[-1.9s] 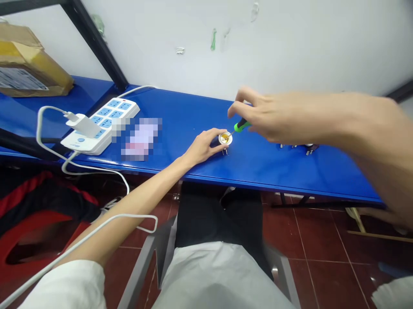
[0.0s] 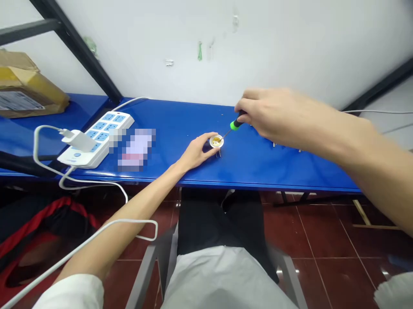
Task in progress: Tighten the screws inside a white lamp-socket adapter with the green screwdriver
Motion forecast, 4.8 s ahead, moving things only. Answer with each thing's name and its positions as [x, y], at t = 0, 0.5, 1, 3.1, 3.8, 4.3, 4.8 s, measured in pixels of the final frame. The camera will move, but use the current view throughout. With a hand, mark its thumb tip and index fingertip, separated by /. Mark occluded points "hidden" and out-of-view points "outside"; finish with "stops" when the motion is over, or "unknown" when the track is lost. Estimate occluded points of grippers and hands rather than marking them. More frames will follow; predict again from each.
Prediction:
green and black screwdriver: [236, 124] [231, 129] hidden [223, 136] [222, 133] [219, 134] [264, 102]
right hand: [248, 119]/[245, 124] [232, 137]/[225, 132] unknown

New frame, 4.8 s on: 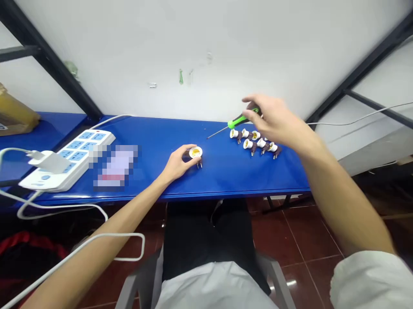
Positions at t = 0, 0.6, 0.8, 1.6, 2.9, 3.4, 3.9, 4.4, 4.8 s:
green and black screwdriver: [236, 122] [207, 154] stops
white lamp-socket adapter: [196, 154] [189, 151] [186, 146] hidden [225, 146] stops
white lamp-socket adapter: [236, 135] [236, 135] [236, 135] [236, 135] [236, 135] [236, 135] [236, 135] [214, 140] [213, 140]
left hand: [201, 158]/[197, 148] [195, 151]/[188, 144] [193, 147]/[184, 141] [225, 135]/[224, 126] [206, 129]/[203, 133] [213, 138]/[216, 139] [218, 141]/[221, 134] [214, 137]/[216, 129] [214, 141]/[217, 138]
right hand: [242, 114]/[236, 106] [211, 139]/[207, 137] [210, 135]/[205, 133] [226, 121]/[223, 120] [265, 129]/[265, 129] unknown

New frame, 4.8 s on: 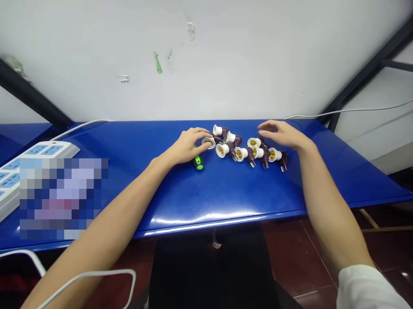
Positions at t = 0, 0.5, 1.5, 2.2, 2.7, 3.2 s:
white lamp-socket adapter: [244, 154] [244, 154] [243, 154] [242, 148] [250, 139] [247, 140]
left hand: [210, 144]/[214, 140] [200, 137]/[205, 136] [208, 144]/[212, 141] [221, 154]/[226, 151] [219, 157]/[221, 150] [214, 142]/[216, 141]
right hand: [258, 133]/[255, 131] [250, 140]/[249, 136] [245, 148]/[243, 141] [242, 152]/[238, 146] [253, 142]/[243, 134] [243, 139]/[238, 133]

